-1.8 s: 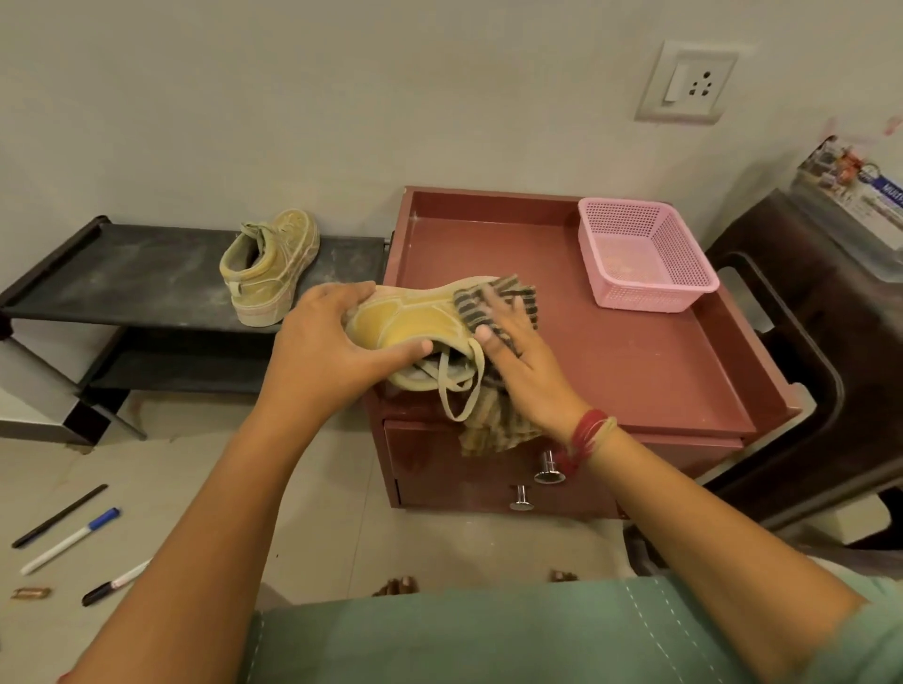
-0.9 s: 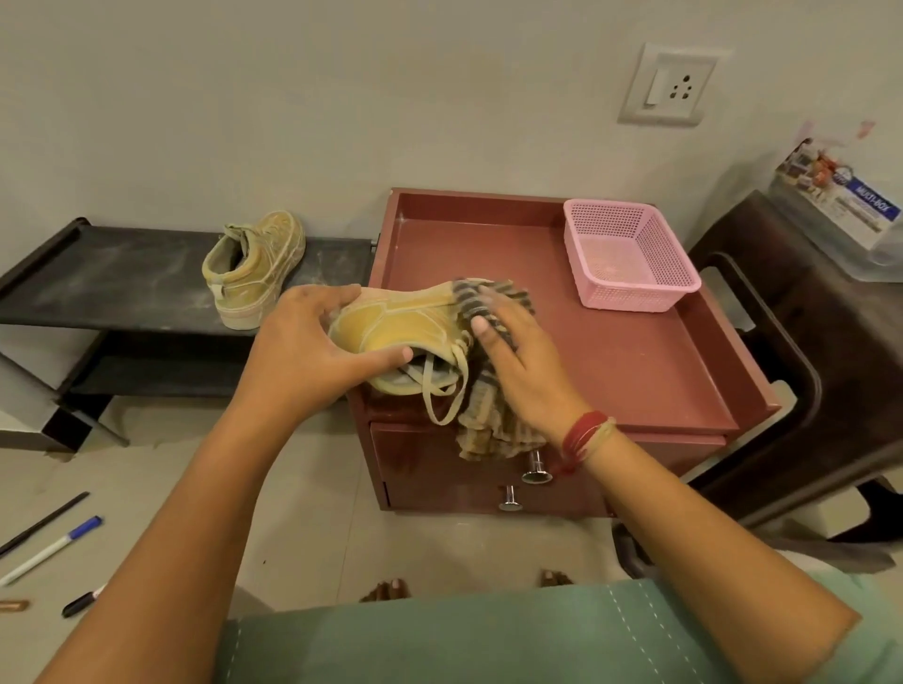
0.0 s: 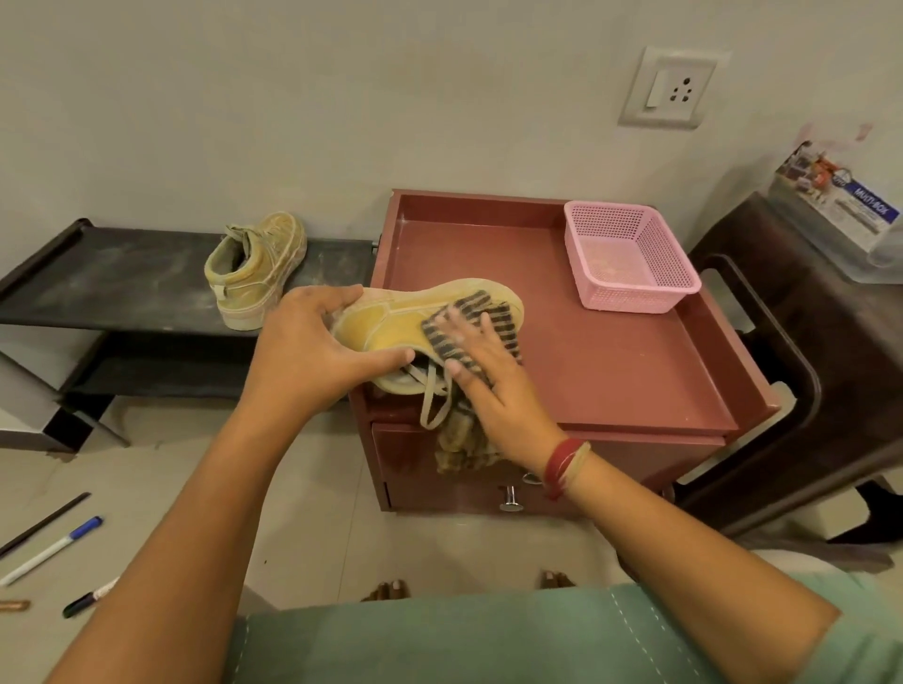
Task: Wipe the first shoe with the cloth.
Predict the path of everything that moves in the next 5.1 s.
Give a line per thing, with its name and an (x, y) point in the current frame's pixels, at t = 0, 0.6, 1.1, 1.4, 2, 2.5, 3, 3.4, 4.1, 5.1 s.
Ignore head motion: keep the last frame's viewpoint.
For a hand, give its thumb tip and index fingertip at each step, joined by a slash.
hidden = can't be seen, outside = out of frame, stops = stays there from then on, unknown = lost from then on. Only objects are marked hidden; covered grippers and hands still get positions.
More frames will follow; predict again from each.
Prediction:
yellow high-top sneaker: (415, 330) (417, 332) (420, 335) (415, 332) (407, 332) (413, 346) (442, 298) (405, 291) (386, 300) (376, 301)
striped cloth: (471, 361) (453, 348) (459, 353) (485, 360) (494, 361) (528, 383) (559, 329) (470, 343) (458, 329) (469, 322)
left hand: (415, 349)/(366, 281) (430, 370)/(383, 291) (424, 376)/(378, 293) (419, 368)/(370, 284) (401, 373)/(365, 281) (395, 413)/(347, 301) (462, 338)/(402, 218) (421, 314)/(345, 225) (401, 296)/(301, 251) (379, 296)/(296, 251)
right hand: (447, 355)/(440, 309) (427, 339)/(412, 307) (424, 351)/(412, 312) (456, 340)/(460, 297) (481, 325)/(483, 291) (541, 309)/(523, 314) (591, 267)/(576, 249) (450, 332)/(442, 280) (418, 307)/(421, 259) (451, 307)/(462, 274)

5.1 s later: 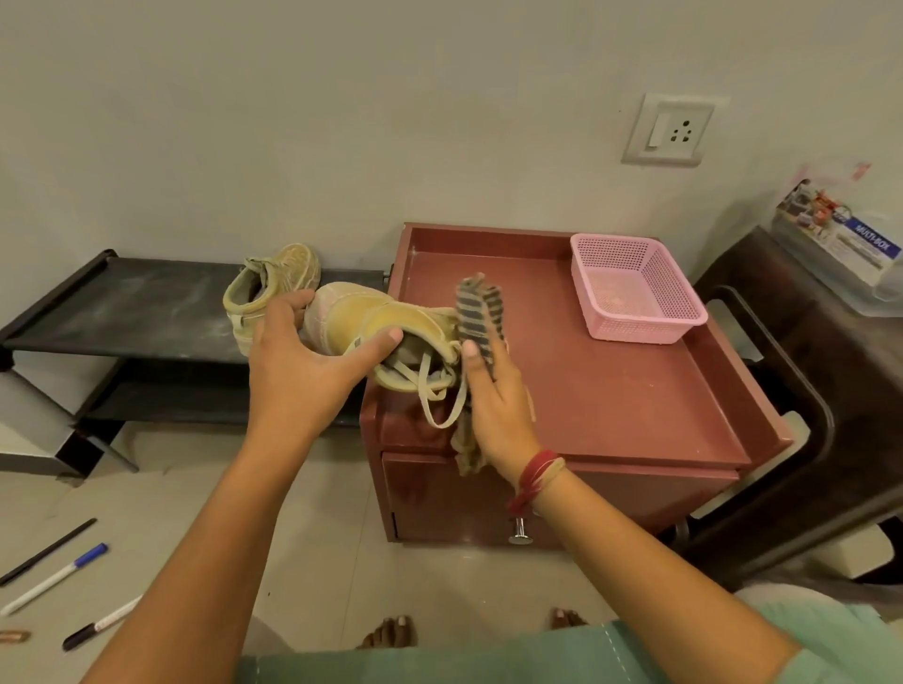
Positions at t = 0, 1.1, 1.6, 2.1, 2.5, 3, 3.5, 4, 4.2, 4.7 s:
yellow high-top sneaker: (391, 333) (488, 323) (499, 320) (478, 328) (479, 332) (474, 329) (464, 327) (407, 344) (407, 357) (432, 371)
striped cloth: (480, 353) (535, 330) (550, 339) (516, 326) (527, 338) (519, 341) (522, 342) (465, 370) (456, 382) (485, 380)
left hand: (394, 329)/(315, 284) (528, 376)/(473, 256) (546, 372)/(453, 235) (524, 373)/(437, 234) (529, 379)/(440, 245) (519, 379)/(435, 245) (508, 384)/(417, 243) (442, 397)/(362, 271) (436, 408)/(378, 281) (450, 422)/(412, 315)
right hand: (463, 338)/(473, 306) (518, 289)/(508, 234) (531, 318)/(510, 274) (492, 312)/(470, 282) (494, 300)/(472, 261) (487, 311)/(466, 277) (513, 268)/(489, 250) (441, 327)/(425, 300) (428, 344)/(409, 312) (446, 345)/(430, 316)

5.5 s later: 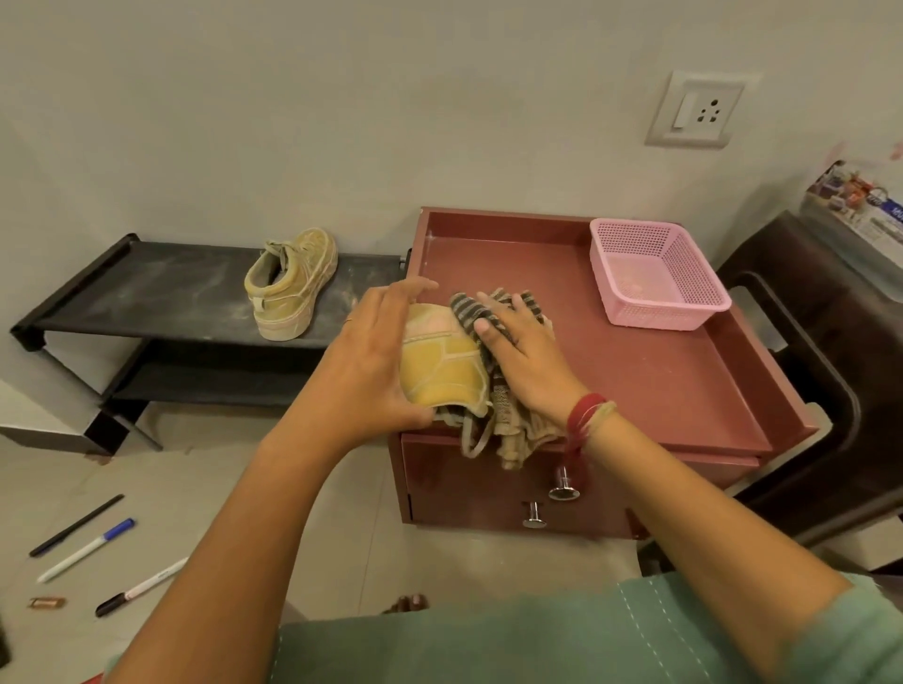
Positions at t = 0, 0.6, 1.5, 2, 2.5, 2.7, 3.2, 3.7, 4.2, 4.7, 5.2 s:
striped cloth: (506, 367) (493, 369) (513, 369) (526, 379) (539, 384) (514, 371) (516, 375) (526, 378) (545, 385) (531, 378) (532, 383)
left hand: (437, 414)/(436, 286) (431, 411)/(429, 281) (452, 419)/(430, 316) (445, 416)/(430, 313) (450, 409)/(429, 307) (458, 417)/(434, 313) (460, 418)/(433, 311) (459, 423)/(433, 313) (444, 405)/(429, 307) (452, 406)/(431, 305) (444, 409)/(428, 305)
right hand: (474, 318)/(467, 290) (452, 325)/(440, 296) (472, 337)/(463, 308) (495, 330)/(490, 305) (528, 310)/(516, 304) (484, 341)/(474, 308) (482, 349)/(468, 318) (488, 336)/(481, 303) (539, 312)/(529, 305) (505, 342)/(497, 308) (506, 335)/(500, 309)

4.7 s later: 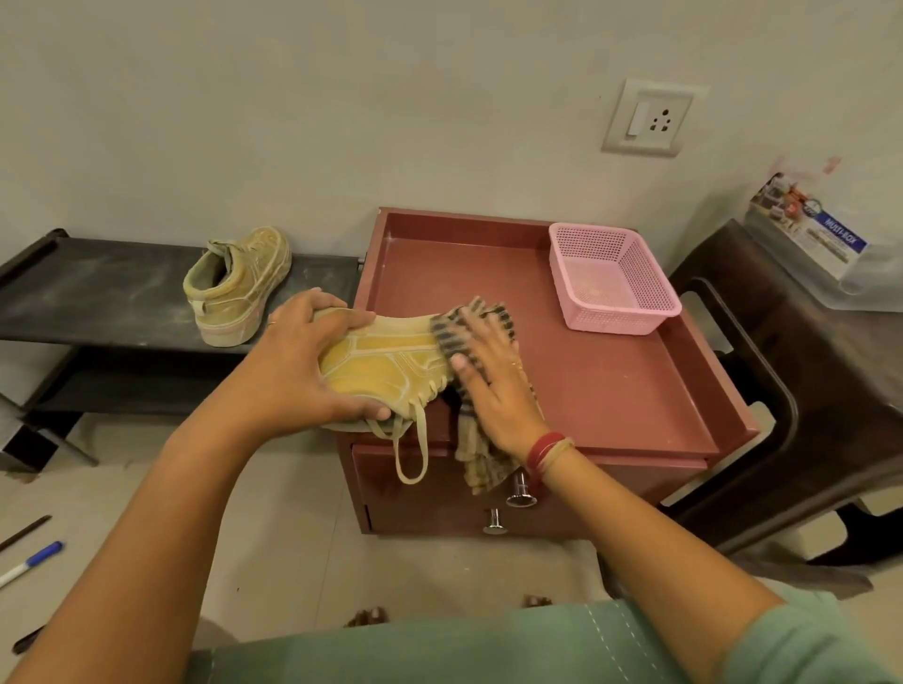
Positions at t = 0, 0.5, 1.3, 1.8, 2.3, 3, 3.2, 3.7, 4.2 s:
striped cloth: (484, 386) (486, 391) (446, 362) (484, 385) (506, 394) (395, 369) (429, 375) (518, 389) (477, 384)
left hand: (396, 420)/(379, 311) (390, 422)/(376, 311) (386, 426)/(358, 302) (384, 419)/(357, 297) (372, 431)/(357, 301) (373, 413)/(306, 241) (379, 425)/(313, 245) (381, 411)/(307, 238) (378, 418)/(310, 249)
right hand: (457, 349)/(449, 314) (458, 342)/(454, 315) (389, 360)/(392, 316) (445, 359)/(454, 316) (500, 327)/(485, 341) (330, 360)/(324, 310) (390, 361)/(396, 313) (510, 308)/(498, 335) (453, 364)/(464, 316)

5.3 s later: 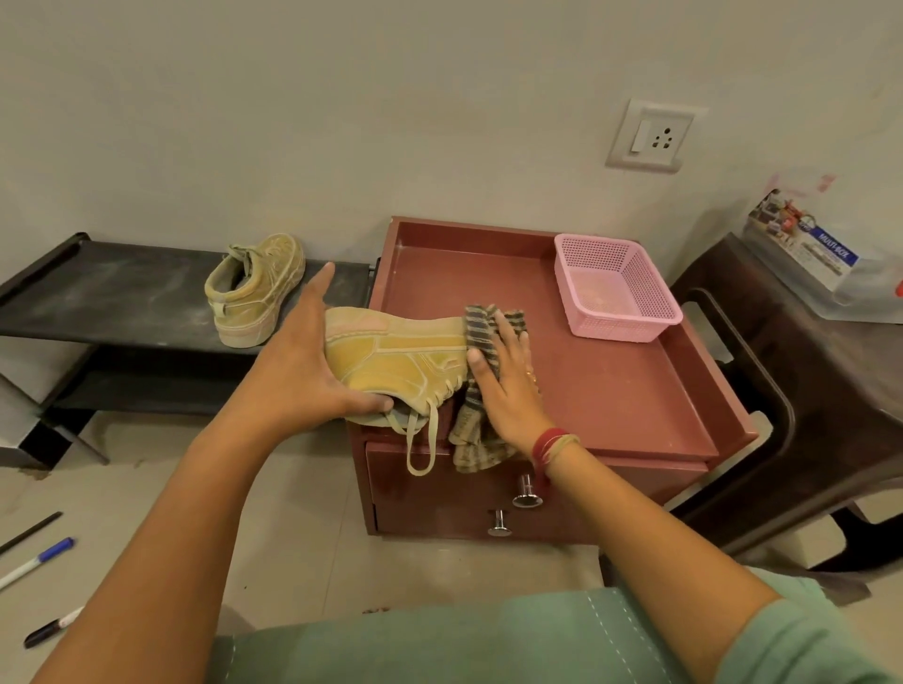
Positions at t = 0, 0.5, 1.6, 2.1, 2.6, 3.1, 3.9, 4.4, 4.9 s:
yellow high-top sneaker: (404, 358) (405, 359) (411, 354) (404, 338) (479, 311) (527, 308) (484, 305) (455, 317) (402, 322)
striped cloth: (490, 386) (498, 381) (489, 385) (481, 393) (583, 361) (608, 322) (549, 361) (532, 393) (466, 402)
left hand: (396, 408)/(336, 262) (389, 411)/(352, 293) (384, 401)/(384, 291) (369, 379)/(354, 326) (492, 272)/(444, 243) (566, 347)/(515, 230) (516, 342)/(487, 247) (465, 359)/(431, 260) (407, 388)/(384, 286)
right hand: (469, 348)/(478, 317) (465, 352)/(467, 315) (485, 336)/(480, 302) (476, 341)/(473, 314) (620, 312)/(603, 298) (602, 293)/(585, 253) (545, 317)/(507, 295) (528, 322)/(492, 313) (441, 366)/(412, 325)

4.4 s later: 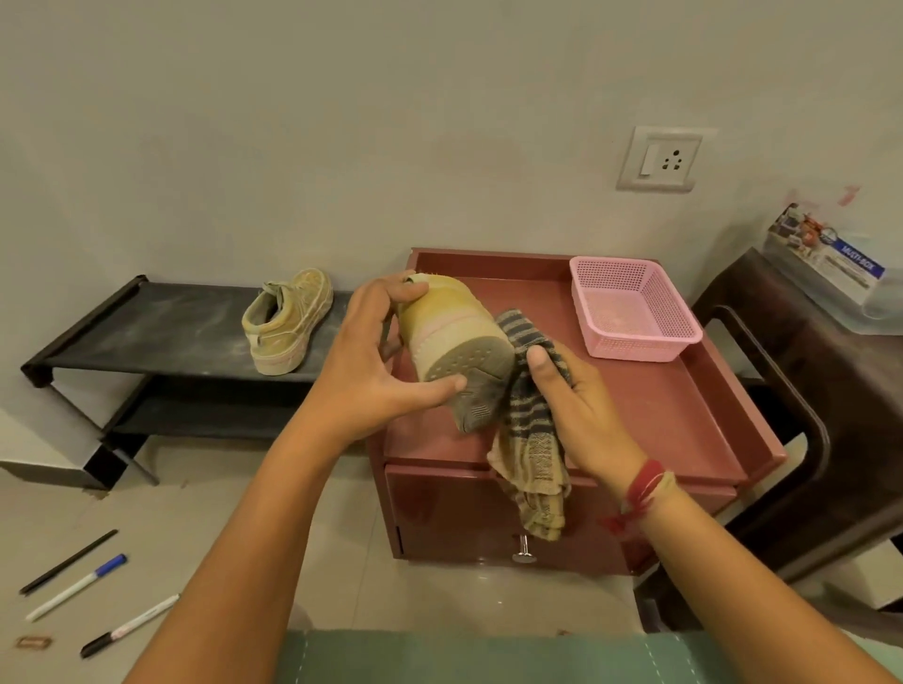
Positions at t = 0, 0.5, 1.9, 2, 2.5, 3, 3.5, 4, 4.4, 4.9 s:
yellow high-top sneaker: (454, 344) (408, 349) (416, 358) (414, 357) (413, 365) (418, 374) (419, 374) (424, 368) (427, 376) (436, 370)
striped cloth: (531, 415) (465, 423) (448, 413) (454, 419) (477, 414) (537, 396) (487, 414) (449, 429) (497, 428) (518, 414)
left hand: (463, 383)/(431, 292) (413, 411)/(392, 317) (417, 414)/(378, 316) (422, 414)/(377, 315) (414, 420)/(377, 321) (395, 423)/(369, 325) (411, 418)/(379, 326) (415, 426)/(387, 330) (410, 432)/(390, 326) (439, 422)/(397, 316)
right hand: (524, 347)/(491, 338) (441, 390)/(415, 352) (416, 412)/(398, 371) (426, 395)/(414, 355) (437, 387)/(432, 346) (545, 320)/(528, 336) (459, 377)/(455, 347) (417, 422)/(400, 382) (478, 386)/(473, 354) (478, 369)/(470, 351)

